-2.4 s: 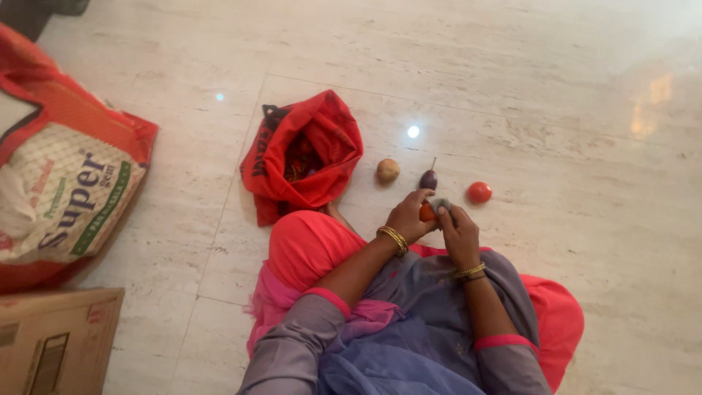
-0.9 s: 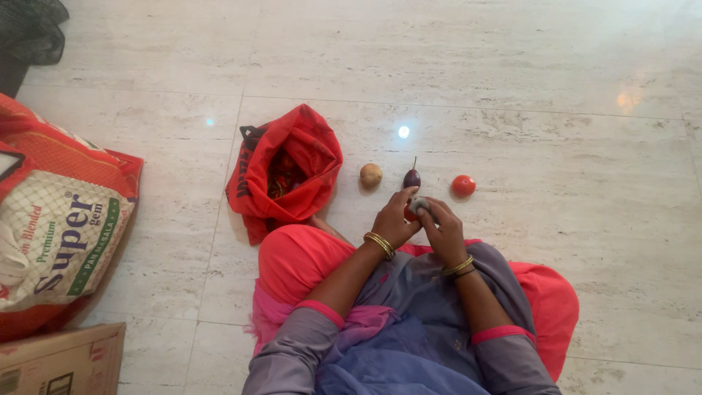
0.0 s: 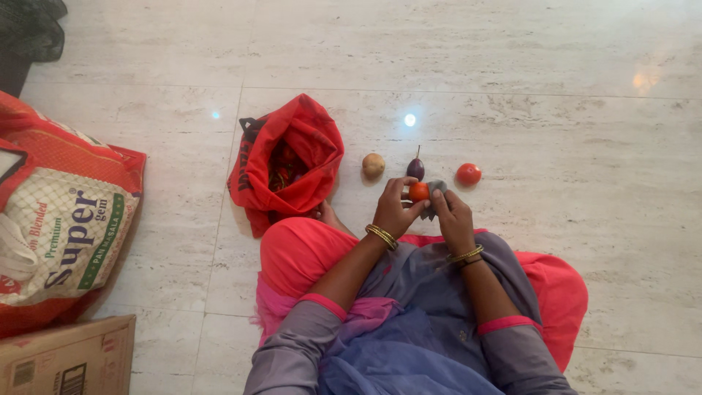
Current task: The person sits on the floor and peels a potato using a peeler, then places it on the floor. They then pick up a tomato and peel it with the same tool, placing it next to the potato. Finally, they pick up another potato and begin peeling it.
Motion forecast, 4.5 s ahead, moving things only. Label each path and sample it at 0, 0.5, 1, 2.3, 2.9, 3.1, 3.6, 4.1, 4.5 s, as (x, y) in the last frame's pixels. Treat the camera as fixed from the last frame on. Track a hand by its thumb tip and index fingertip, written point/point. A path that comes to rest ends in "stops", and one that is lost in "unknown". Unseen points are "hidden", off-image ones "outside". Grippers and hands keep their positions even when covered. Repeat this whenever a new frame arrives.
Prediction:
small orange-red tomato: (418, 192) (420, 192) (421, 197) (437, 194) (444, 199) (459, 194) (467, 202) (476, 206) (476, 206)
small grey cloth: (435, 194) (440, 194) (438, 196) (435, 199) (452, 201) (457, 202) (488, 196) (495, 198) (500, 195)
left hand: (429, 202)/(415, 179) (428, 202)/(416, 178) (427, 202)/(421, 187) (435, 206)/(419, 189) (438, 214)/(426, 204) (436, 211)/(427, 201) (435, 209)/(424, 196) (334, 153)/(323, 152) (296, 175)/(275, 163)
right hand: (436, 191)/(431, 204) (441, 190)/(433, 197) (443, 188)/(431, 193) (426, 215)/(432, 188) (428, 219)/(430, 200) (443, 207)/(451, 188) (482, 199)/(485, 193) (481, 206)/(497, 197) (494, 199)/(501, 191)

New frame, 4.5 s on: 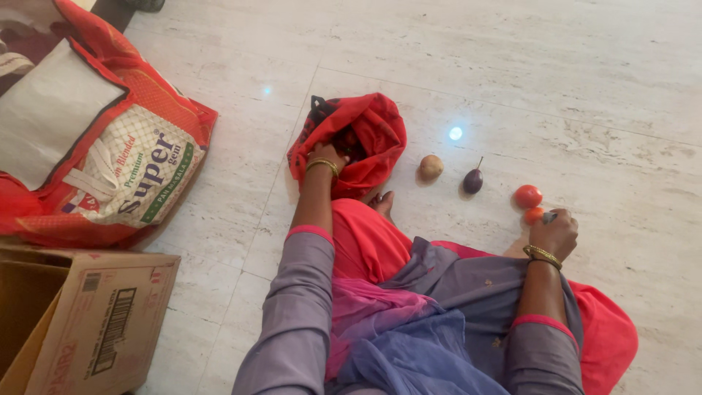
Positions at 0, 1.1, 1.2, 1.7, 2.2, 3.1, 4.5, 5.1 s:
small grey cloth: (550, 217) (552, 207) (545, 205) (491, 227) (473, 212) (470, 209) (481, 209) (483, 212)
large pale potato: hidden (340, 155) (369, 148) (460, 224) (460, 221) (456, 216) (459, 208) (465, 220)
left hand: (349, 157)/(331, 142) (354, 154)/(342, 150) (372, 138)/(371, 144) (467, 201)/(464, 220) (462, 190)/(468, 208) (456, 187)/(462, 205) (462, 194)/(458, 197) (477, 232)/(466, 210)
right hand: (542, 220)/(552, 214) (543, 207)/(554, 196) (539, 205)/(546, 193) (491, 233)/(496, 218) (477, 215)/(477, 204) (472, 216)/(472, 202) (480, 209)/(478, 201) (482, 212)/(478, 205)

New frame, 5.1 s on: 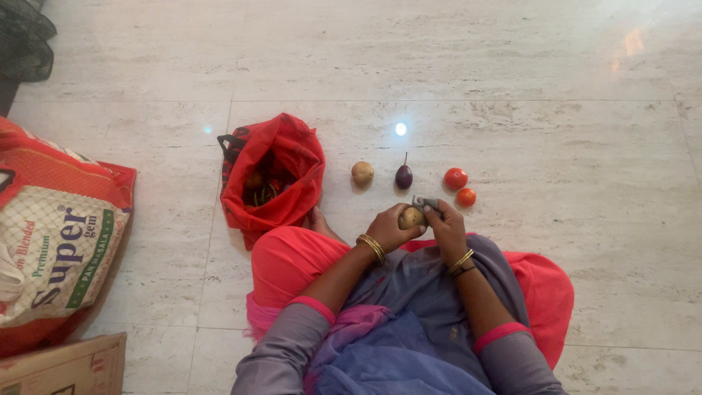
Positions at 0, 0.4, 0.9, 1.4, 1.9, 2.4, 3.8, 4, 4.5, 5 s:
small grey cloth: (427, 206) (418, 208) (431, 208) (443, 203) (423, 208) (419, 209) (441, 205) (428, 210) stops
large pale potato: (411, 218) (395, 203) (405, 208) (421, 209) (401, 205) (397, 198) (419, 212) (404, 204) (412, 215) (403, 199)
left hand: (424, 228)/(411, 209) (399, 196)/(386, 195) (405, 199)/(403, 193) (428, 214)/(416, 198) (409, 205)/(397, 198) (407, 206)/(392, 186) (427, 216)/(420, 196) (409, 203)/(402, 184) (421, 225)/(415, 199) (409, 205)/(401, 182)
right hand: (425, 207)/(421, 201) (416, 213)/(414, 203) (429, 206)/(423, 202) (440, 202)/(436, 194) (420, 212)/(419, 200) (417, 211)/(416, 201) (437, 203)/(431, 197) (424, 209)/(422, 202) (431, 207)/(428, 199) (426, 206)/(422, 200)

